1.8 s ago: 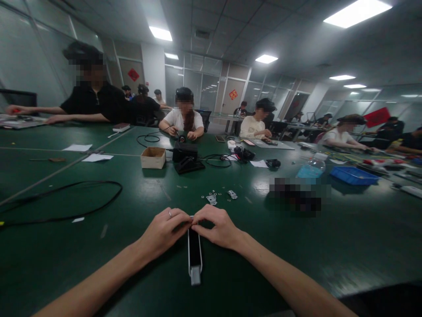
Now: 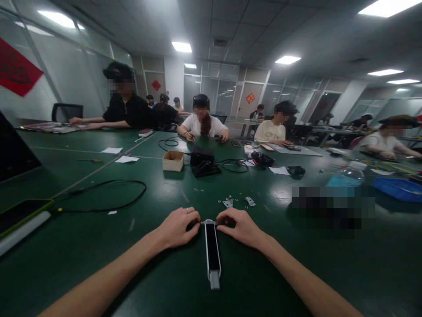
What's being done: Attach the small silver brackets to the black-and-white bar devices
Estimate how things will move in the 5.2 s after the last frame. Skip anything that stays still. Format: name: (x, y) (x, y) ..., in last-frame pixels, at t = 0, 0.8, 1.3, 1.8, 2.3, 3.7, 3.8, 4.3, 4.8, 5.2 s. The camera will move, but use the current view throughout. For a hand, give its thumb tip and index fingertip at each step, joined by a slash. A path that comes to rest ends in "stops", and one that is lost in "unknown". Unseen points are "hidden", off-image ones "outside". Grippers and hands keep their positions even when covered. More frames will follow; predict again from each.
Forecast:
right hand: (220, 229)/(217, 222) (238, 199)/(237, 200) (239, 208)/(243, 213) (213, 222)/(211, 223) (210, 226)/(216, 220) (223, 220)/(225, 217) (232, 210)/(232, 208) (257, 201)/(255, 201) (248, 206)/(247, 208) (246, 213)/(247, 215)

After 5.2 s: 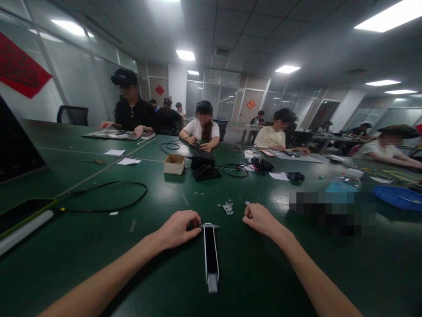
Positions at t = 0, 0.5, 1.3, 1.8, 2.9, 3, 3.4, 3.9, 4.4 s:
right hand: (246, 217)/(247, 219) (224, 229)/(223, 228) (225, 226)/(223, 224) (213, 229)/(211, 230) (222, 228)/(220, 227) (220, 229)/(219, 228) (221, 229)/(219, 229) (221, 229)/(219, 230) (234, 209)/(231, 209)

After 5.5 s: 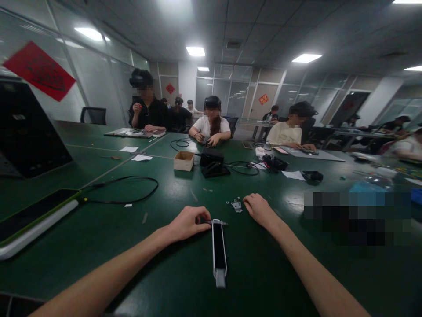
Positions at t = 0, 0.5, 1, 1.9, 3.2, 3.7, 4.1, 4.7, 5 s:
small silver bracket: (237, 207) (237, 207) (237, 207) (237, 207) (237, 207) (237, 206) (237, 205) (222, 207) (204, 213)
left hand: (210, 227)/(210, 222) (210, 226)/(209, 223) (209, 226)/(209, 222) (210, 224)/(209, 222) (210, 225)/(209, 224) (209, 226)/(210, 222) (209, 225)/(210, 217) (215, 213)/(214, 213) (208, 209)/(209, 211)
right hand: (245, 202)/(242, 203) (249, 205)/(248, 207) (245, 212)/(241, 214) (227, 224)/(224, 224) (223, 226)/(218, 224) (232, 210)/(231, 207) (241, 203)/(240, 205) (230, 206)/(226, 206) (224, 219)/(222, 219)

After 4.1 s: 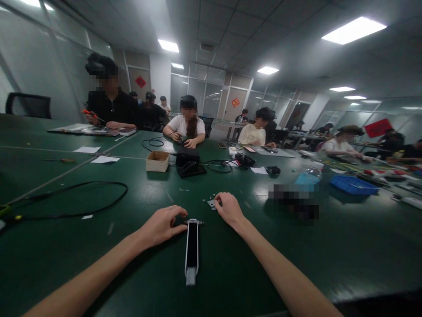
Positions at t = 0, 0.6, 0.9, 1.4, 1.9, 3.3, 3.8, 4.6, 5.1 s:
small silver bracket: (212, 203) (197, 206) (179, 215) (176, 226) (180, 225) hidden hidden hidden hidden
small silver bracket: (233, 199) (233, 199) (233, 199) (233, 199) (233, 199) (227, 195) (205, 219) (206, 220) (206, 223)
left hand: (186, 227)/(187, 218) (190, 214)/(190, 213) (184, 211)/(185, 212) (180, 219)/(181, 221) (183, 218)/(183, 219) (182, 223)/(181, 225) stops
right hand: (216, 201)/(216, 202) (205, 205)/(201, 205) (199, 218)/(197, 218) (205, 226)/(204, 226) (204, 224)/(203, 225) (227, 198)/(225, 198) (204, 217)/(201, 219) stops

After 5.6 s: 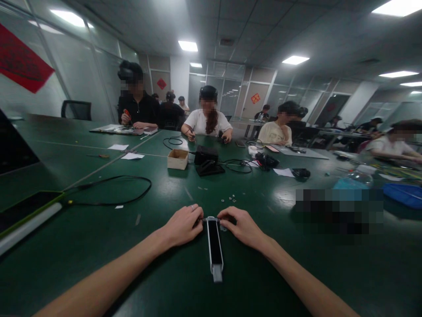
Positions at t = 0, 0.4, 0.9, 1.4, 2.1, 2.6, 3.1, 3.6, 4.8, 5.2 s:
left hand: (201, 222)/(201, 223) (201, 222)/(201, 222) (201, 221)/(201, 222) (201, 222)/(201, 223) (202, 220)/(201, 222) (200, 223)/(201, 222) (198, 219)/(199, 219) (195, 215)/(197, 216) (203, 220)/(204, 218) (200, 226)/(200, 222)
right hand: (222, 222)/(218, 220) (231, 209)/(227, 207) (235, 201)/(233, 201) (229, 213)/(227, 214) (224, 221)/(220, 220) (222, 220)/(219, 219) (230, 201)/(227, 195) (232, 200)/(230, 202) (214, 215)/(212, 212) (226, 222)/(223, 223)

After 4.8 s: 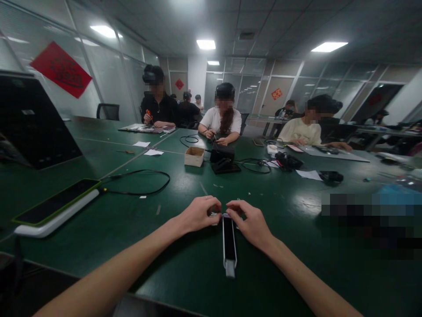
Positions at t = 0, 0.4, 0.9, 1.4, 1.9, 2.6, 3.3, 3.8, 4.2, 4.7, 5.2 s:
right hand: (229, 211)/(227, 207) (241, 219)/(238, 220) (241, 219)/(239, 220) (240, 219)/(239, 220) (237, 199)/(233, 190) (240, 196)/(237, 193) (248, 201)/(246, 202) (244, 221)/(241, 220) (240, 222)/(236, 221) (239, 220)/(236, 219) (238, 217)/(236, 219)

